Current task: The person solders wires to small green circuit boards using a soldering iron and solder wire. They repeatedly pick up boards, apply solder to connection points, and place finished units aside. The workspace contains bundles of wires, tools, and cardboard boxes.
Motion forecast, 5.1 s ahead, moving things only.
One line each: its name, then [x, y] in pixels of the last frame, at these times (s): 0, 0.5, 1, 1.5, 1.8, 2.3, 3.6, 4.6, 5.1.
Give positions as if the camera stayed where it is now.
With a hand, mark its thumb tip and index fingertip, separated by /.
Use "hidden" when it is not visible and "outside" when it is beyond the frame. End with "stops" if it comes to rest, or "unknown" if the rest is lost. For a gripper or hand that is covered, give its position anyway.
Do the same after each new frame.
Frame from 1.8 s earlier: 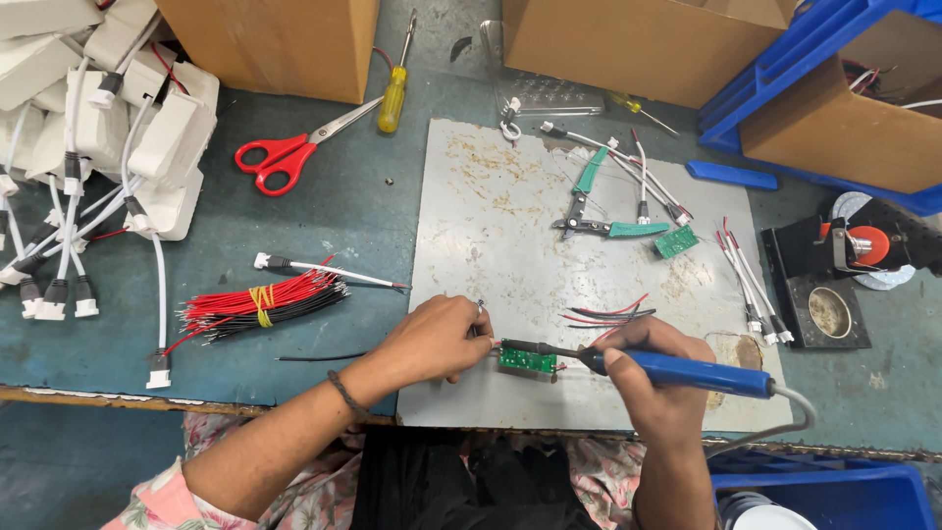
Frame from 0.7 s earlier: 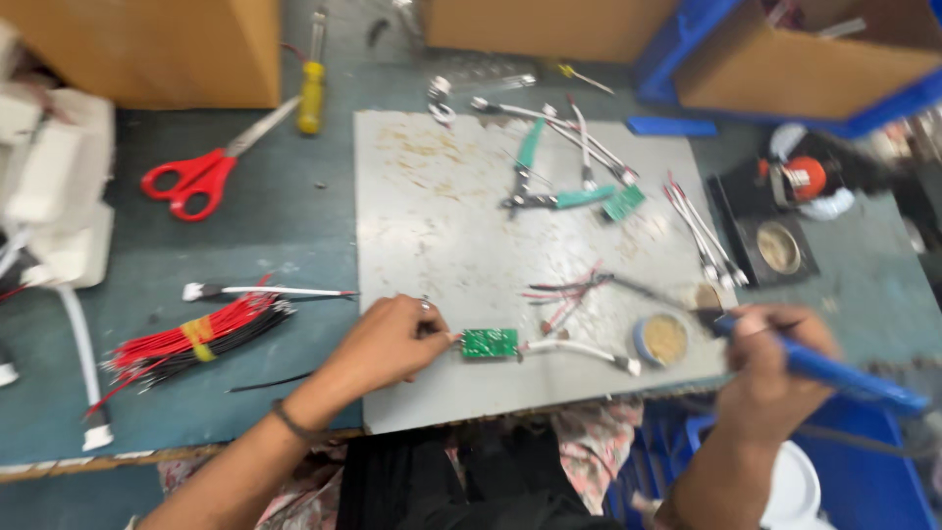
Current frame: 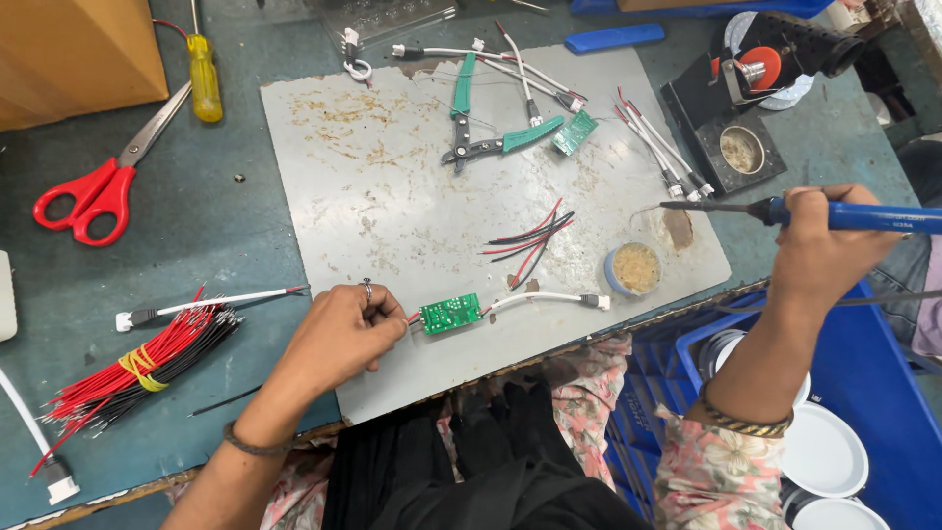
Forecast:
blue soldering iron: [832, 215] [827, 210] [829, 213] [822, 216] [850, 218] [750, 237] [622, 298] [604, 293] [616, 290]
green circuit board with attached wires: [450, 314] [451, 314] [452, 316] [453, 318] [456, 315] [453, 329] [465, 321] stops
left hand: [401, 324]/[398, 330] [399, 325]/[398, 331] [399, 326]/[400, 333] [404, 328]/[403, 334] [397, 332]/[405, 335] [391, 347]/[404, 338] [426, 334]/[424, 331] stops
right hand: [803, 204]/[795, 210] [798, 200]/[792, 206] [799, 196]/[792, 206] [792, 199]/[786, 206] [836, 198]/[828, 207] [775, 217]/[756, 228] [594, 289]/[594, 285] [568, 287]/[570, 283] [583, 284]/[583, 279]

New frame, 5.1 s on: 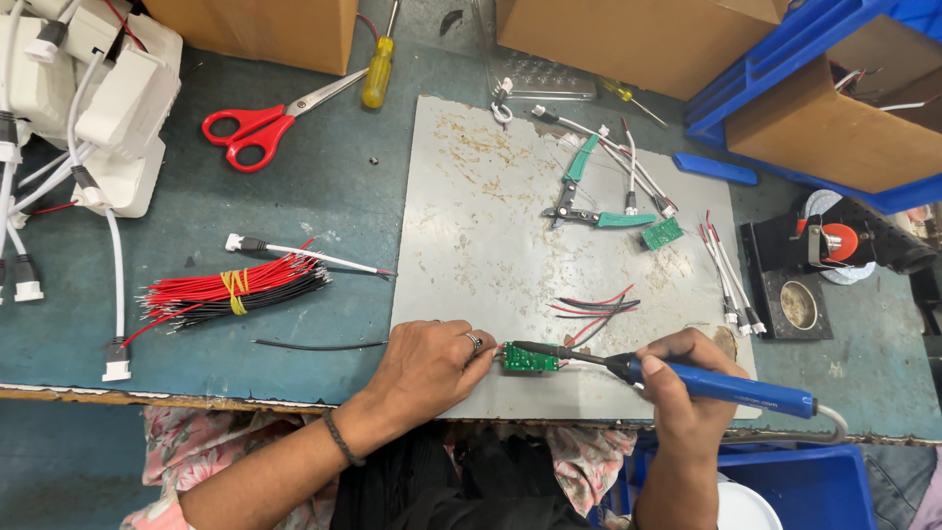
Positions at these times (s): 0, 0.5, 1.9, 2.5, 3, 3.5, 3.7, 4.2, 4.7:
blue soldering iron: [677, 377] [664, 375] [659, 377] [666, 377] [660, 375] [682, 378] [685, 379] [690, 381] [696, 386]
right hand: [649, 361]/[647, 357] [635, 358]/[634, 354] [619, 360]/[619, 357] [629, 358]/[630, 355] [622, 357]/[623, 355] [643, 358]/[642, 352] [643, 358]/[644, 355] [647, 361]/[649, 357] [653, 363]/[652, 358]

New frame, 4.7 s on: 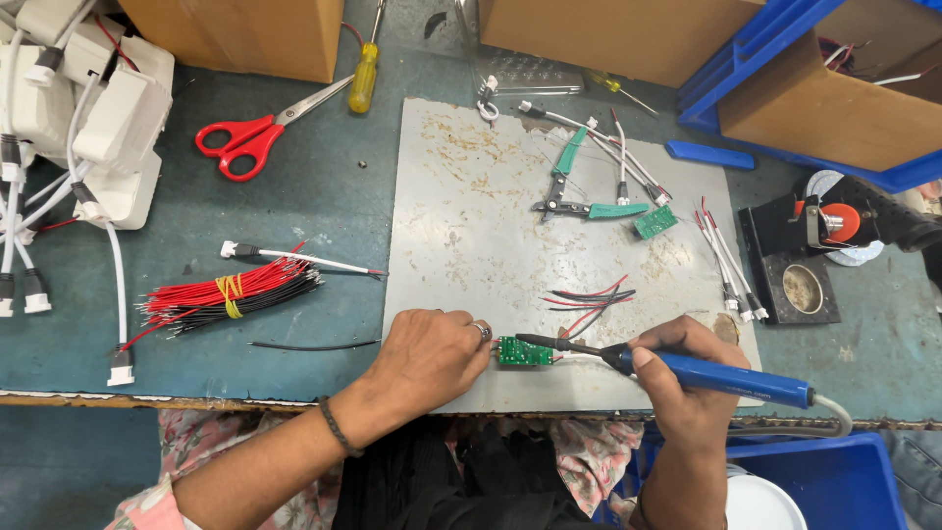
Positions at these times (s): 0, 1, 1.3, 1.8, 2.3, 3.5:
blue soldering iron: [676, 368] [673, 377] [688, 379] [832, 405] outside [939, 279]
left hand: [487, 345]/[468, 351] [485, 355]/[475, 348] [483, 354]/[474, 350] [480, 360]/[469, 357] [479, 363]/[486, 325] [520, 388]/[524, 332]
right hand: [640, 350]/[640, 346] [641, 361]/[640, 355] [661, 363]/[659, 355] [817, 384]/[817, 384] outside [787, 393]/[796, 366]

